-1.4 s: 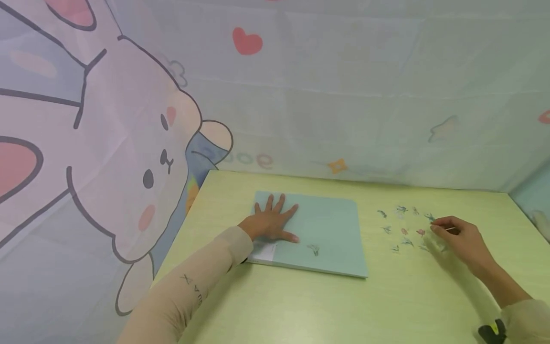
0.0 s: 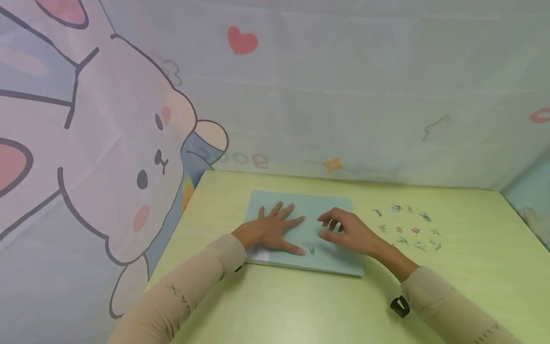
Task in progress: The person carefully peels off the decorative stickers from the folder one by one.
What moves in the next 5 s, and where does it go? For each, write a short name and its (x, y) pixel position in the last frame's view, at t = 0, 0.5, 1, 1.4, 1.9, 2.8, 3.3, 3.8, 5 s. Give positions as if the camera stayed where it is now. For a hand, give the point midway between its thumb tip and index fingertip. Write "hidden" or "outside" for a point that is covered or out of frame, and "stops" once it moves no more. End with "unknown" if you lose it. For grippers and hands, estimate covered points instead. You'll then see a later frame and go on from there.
green floral sticker: (311, 248) (311, 248) (309, 247) (309, 247) (309, 246) (311, 244) (322, 235) (341, 228) (408, 236)
right hand: (315, 224) (306, 239) (306, 243) (306, 243) (305, 242) (311, 238) (321, 229) (338, 223) (400, 231)

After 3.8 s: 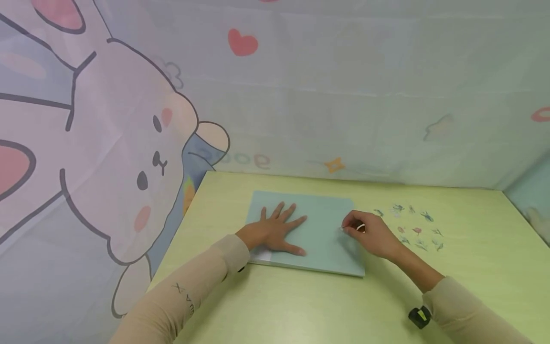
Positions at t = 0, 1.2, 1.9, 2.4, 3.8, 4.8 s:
green floral sticker: (340, 231) (409, 240) (409, 254) (411, 254) (415, 256) (415, 256)
right hand: (337, 226) (401, 235) (401, 248) (402, 247) (401, 231) (344, 235)

